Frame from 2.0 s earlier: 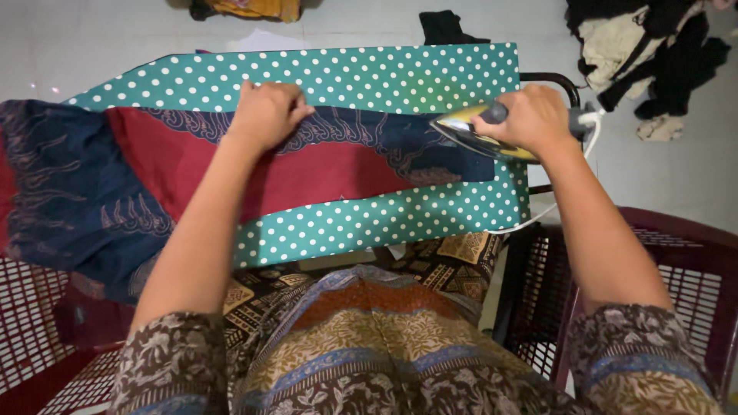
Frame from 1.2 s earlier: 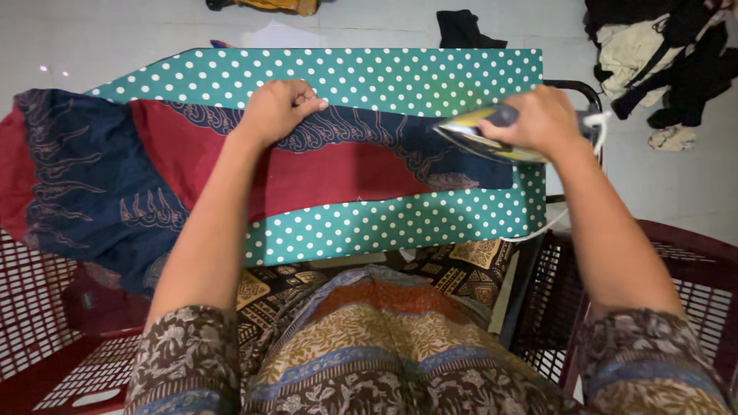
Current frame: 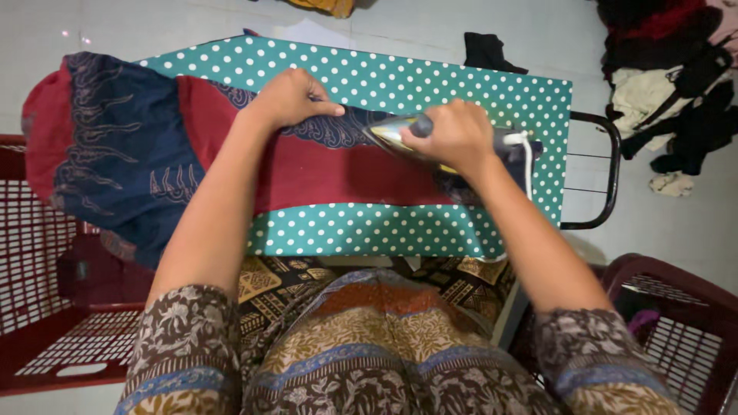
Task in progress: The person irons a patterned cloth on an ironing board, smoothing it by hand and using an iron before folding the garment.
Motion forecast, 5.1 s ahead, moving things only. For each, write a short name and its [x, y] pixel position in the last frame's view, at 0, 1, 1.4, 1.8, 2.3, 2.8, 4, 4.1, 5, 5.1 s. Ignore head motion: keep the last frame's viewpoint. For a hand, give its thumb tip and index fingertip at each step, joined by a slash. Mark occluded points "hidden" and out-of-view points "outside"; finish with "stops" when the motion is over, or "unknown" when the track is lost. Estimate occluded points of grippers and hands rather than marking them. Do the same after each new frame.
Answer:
grey and yellow clothes iron: [438, 141] [382, 122] [339, 126] [338, 147] [263, 108] [299, 108] [464, 176] [464, 175] [613, 135] [603, 136]
navy and red patterned shirt: [259, 161] [242, 162] [222, 168] [225, 162] [237, 161] [218, 152] [231, 148] stops
left hand: [339, 114]/[321, 107] [275, 114]/[257, 99] [238, 128]/[219, 102] [226, 109]/[208, 98] [180, 102]/[159, 86] [152, 79]/[140, 79] [133, 82]/[141, 75] [133, 80]/[142, 75] [167, 93]/[143, 81] [166, 97]/[141, 85]
right hand: [405, 133]/[428, 128] [343, 106]/[372, 100] [301, 118]/[325, 103] [297, 147]/[327, 132] [217, 99]/[247, 88] [256, 95]/[289, 88] [439, 145]/[464, 150] [447, 146]/[474, 153] [636, 106]/[637, 120] [630, 103]/[633, 117]

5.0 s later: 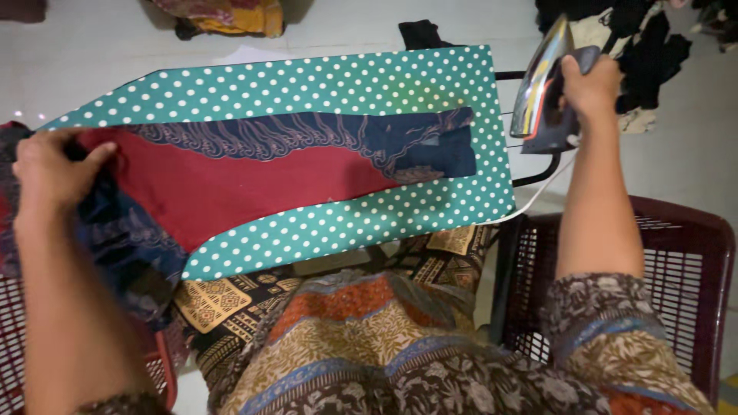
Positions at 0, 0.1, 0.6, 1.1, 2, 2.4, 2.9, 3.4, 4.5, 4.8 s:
grey and yellow clothes iron: [551, 92] [543, 94] [526, 95] [518, 93] [532, 92] stops
navy and red patterned shirt: [190, 187] [183, 189] [170, 194] [183, 195] [207, 173] [211, 177] stops
left hand: [109, 151]/[83, 144] [109, 155]/[81, 149] [85, 158]/[69, 158] [158, 144]/[113, 124] [443, 141]/[441, 160] [446, 148]/[444, 160] [439, 144]/[443, 128] [434, 157]/[434, 131] [434, 156]/[419, 118] [437, 140]/[423, 107]
right hand: [564, 60]/[568, 73] [559, 58]/[565, 71] [531, 63]/[541, 76] [506, 99]/[517, 80] [468, 151]/[465, 139] [461, 142]/[464, 151] [464, 124]/[467, 137] [457, 136]/[472, 138] [443, 145]/[453, 115] [447, 144]/[454, 115]

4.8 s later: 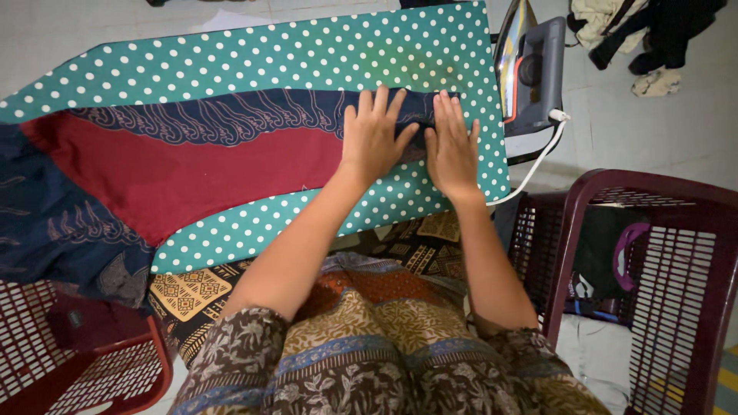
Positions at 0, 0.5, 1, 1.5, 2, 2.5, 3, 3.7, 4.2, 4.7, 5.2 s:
navy and red patterned shirt: [159, 173] [159, 173] [159, 173] [159, 173] [157, 173] [155, 177] [162, 174] [181, 182] [131, 95] [193, 206] [183, 199]
left hand: [416, 127]/[399, 89] [401, 146]/[395, 106] [380, 146]/[376, 111] [398, 143]/[396, 110] [402, 128]/[401, 109] [393, 156]/[407, 136] [358, 155]/[365, 140] [80, 157]/[73, 162] [3, 88]/outside [168, 246]/[139, 250] [149, 239]/[135, 243]
right hand: [428, 130]/[437, 97] [426, 133]/[440, 98] [423, 133]/[428, 100] [432, 138]/[443, 105] [457, 124]/[450, 109] [454, 147]/[446, 137] [465, 170]/[455, 149] [437, 135]/[438, 130] [465, 33]/[463, 38] [461, 133]/[503, 88] [413, 142]/[423, 112]

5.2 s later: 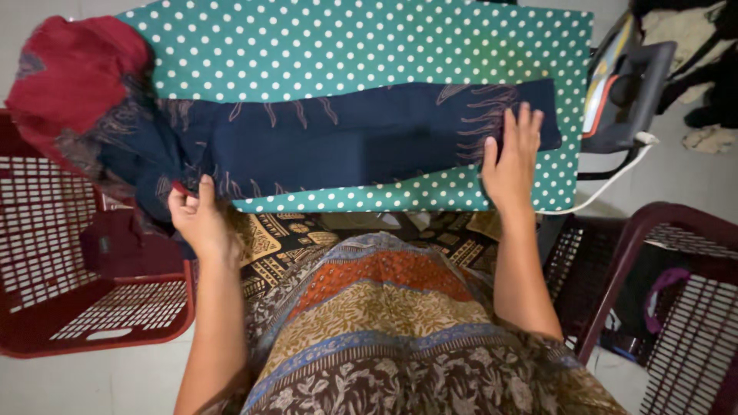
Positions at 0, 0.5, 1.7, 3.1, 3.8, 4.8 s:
navy and red patterned shirt: [248, 148] [258, 146] [250, 187] [184, 167] [261, 164] [251, 126]
left hand: [208, 179]/[192, 180] [162, 159]/[159, 187] [137, 149]/[65, 156] outside [151, 164]/[143, 169] [111, 93]/[114, 99]
right hand: [486, 141]/[504, 113] [393, 179]/[398, 145] [426, 170]/[408, 146] [490, 119]/[485, 100] [503, 163]/[504, 158] [518, 159]/[520, 137]

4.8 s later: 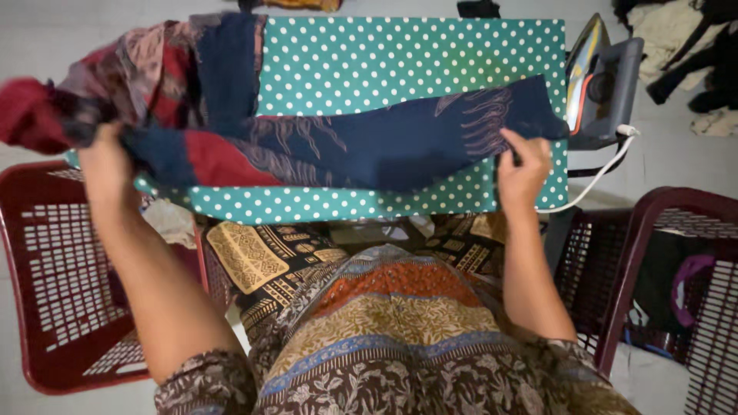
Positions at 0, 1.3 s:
navy and red patterned shirt: [248, 148] [280, 150]
left hand: [116, 132]/[120, 137] [293, 112]/[283, 107]
right hand: [509, 154]/[507, 132] [547, 103]/[560, 97]

